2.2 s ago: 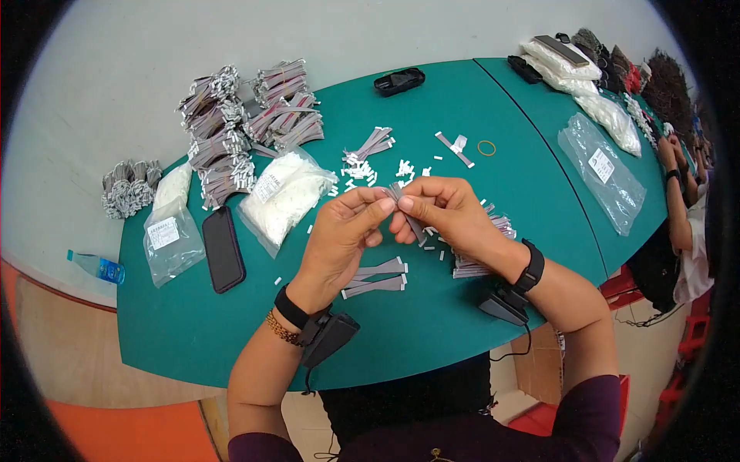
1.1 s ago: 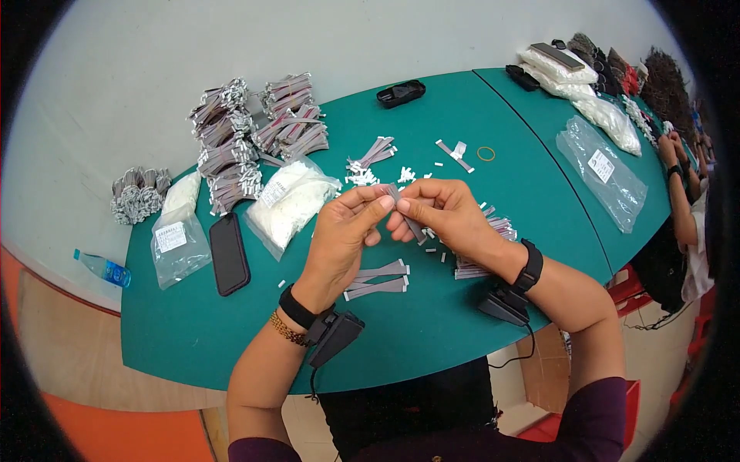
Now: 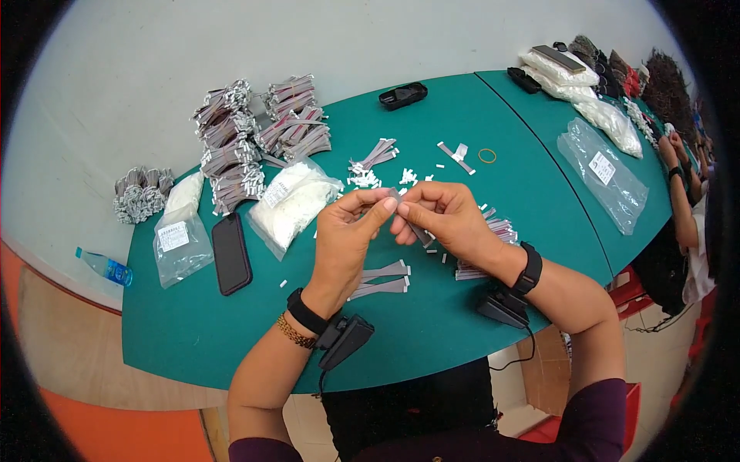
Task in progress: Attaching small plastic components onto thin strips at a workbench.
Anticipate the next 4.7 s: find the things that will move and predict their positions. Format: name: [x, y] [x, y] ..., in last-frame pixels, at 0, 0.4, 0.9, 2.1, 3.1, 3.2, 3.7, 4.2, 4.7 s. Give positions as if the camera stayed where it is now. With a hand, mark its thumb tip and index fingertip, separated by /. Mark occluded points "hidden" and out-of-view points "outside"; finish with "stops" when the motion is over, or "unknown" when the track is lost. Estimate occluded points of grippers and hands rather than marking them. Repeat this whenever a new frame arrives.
grey ribbon cable: [413, 223] [413, 227] [417, 231] [402, 206] stops

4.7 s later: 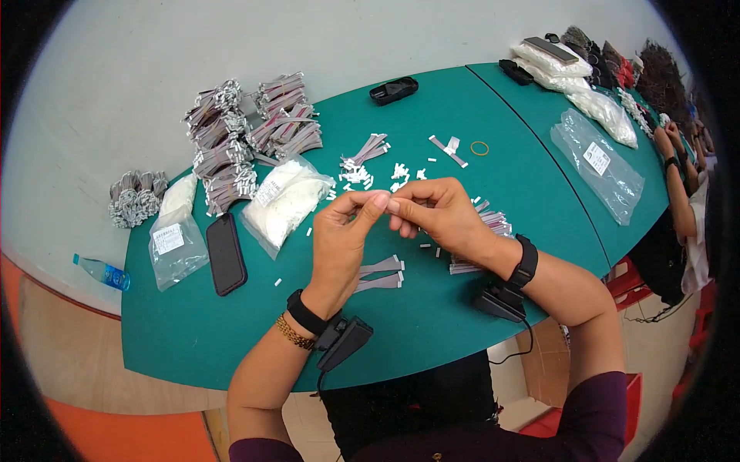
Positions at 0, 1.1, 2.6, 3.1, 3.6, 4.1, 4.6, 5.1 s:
small white plastic connector: hidden [390, 203] [374, 200] [378, 201] stops
right hand: [393, 204]/[387, 214] [398, 188]/[391, 198] unknown

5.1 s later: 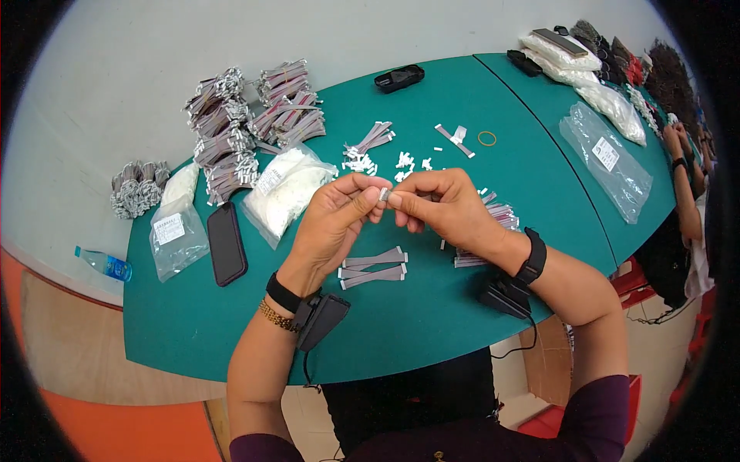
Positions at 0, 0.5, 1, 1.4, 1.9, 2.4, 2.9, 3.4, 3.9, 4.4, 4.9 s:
grey ribbon cable: [390, 198] [392, 198] [392, 198] [394, 199] [395, 193] [390, 206] [387, 204] [385, 203] [391, 249] stops
small white plastic connector: [383, 194] [386, 196] [388, 196] [391, 198] [390, 190] [385, 203] [374, 199] [364, 196] [343, 259] hidden hidden
left hand: [375, 193]/[385, 187] [378, 194]/[388, 186] [380, 195]/[388, 186] [387, 196]/[393, 188] [375, 180]/[387, 188] [382, 192]/[377, 212] [391, 202]/[387, 221] [357, 180]/[354, 205] [344, 165]/[345, 190] [415, 220]/[410, 215] [417, 226]/[408, 221]

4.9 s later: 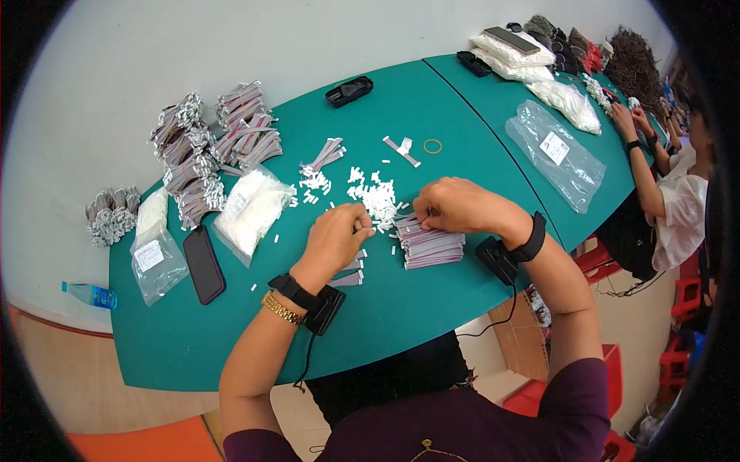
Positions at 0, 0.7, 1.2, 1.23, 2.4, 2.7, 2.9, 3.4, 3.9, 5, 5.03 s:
grey ribbon cable: hidden [421, 220] [419, 215] [418, 215] [356, 183] [345, 201] [346, 207] [359, 211] [354, 214] [362, 228] [362, 229]
left hand: [369, 234]/[361, 230] [360, 219]/[356, 219] [377, 225]/[382, 222] [376, 225]/[381, 222] [344, 208]/[348, 205] [340, 207]/[343, 203] stops
right hand: [429, 225]/[429, 220] [426, 220]/[426, 219] [430, 217]/[427, 213] [429, 217]/[427, 212] [368, 192]/[366, 184] [356, 208]/[351, 200] [353, 212]/[349, 200] [355, 210]/[350, 218] [355, 213]/[349, 221] [354, 221]/[349, 229] [354, 221]/[349, 229]

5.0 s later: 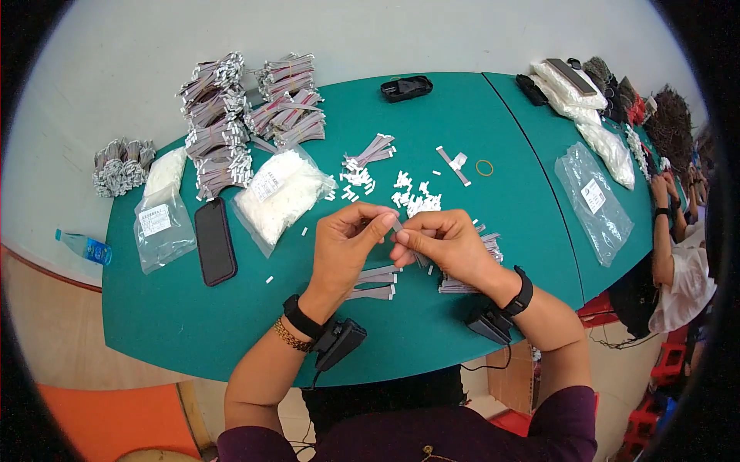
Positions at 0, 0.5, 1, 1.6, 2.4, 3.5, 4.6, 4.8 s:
grey ribbon cable: [410, 244] [410, 234] [405, 227] [406, 217] [405, 228] stops
small white plastic connector: hidden hidden hidden [389, 215] [395, 225] [398, 229] stops
right hand: [404, 235]/[396, 241] [408, 226]/[402, 235] [404, 229]/[402, 240] [414, 222]/[408, 227] [410, 231]/[406, 237] [408, 234]/[404, 243] stops

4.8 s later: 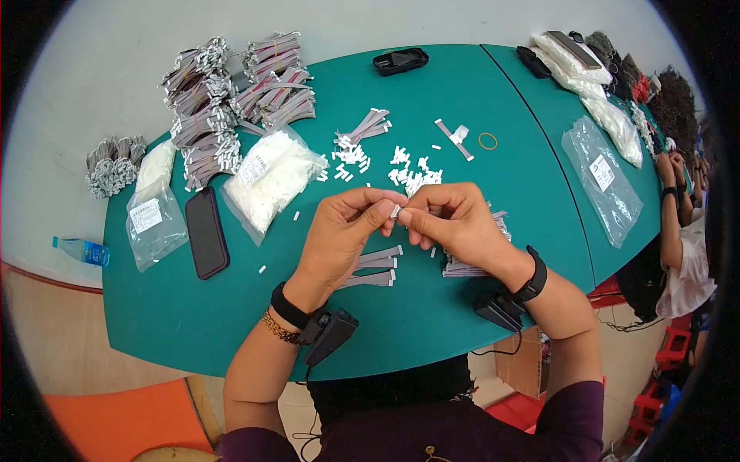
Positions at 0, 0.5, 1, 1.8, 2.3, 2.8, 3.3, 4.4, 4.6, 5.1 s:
left hand: [389, 205]/[403, 202] [397, 207]/[401, 192] [393, 209]/[397, 201] [391, 203]/[385, 223] [397, 209]/[387, 228] [389, 200]/[377, 222] [395, 206]/[388, 229] [394, 204]/[385, 227] [396, 206]/[388, 227] [384, 192]/[376, 215]

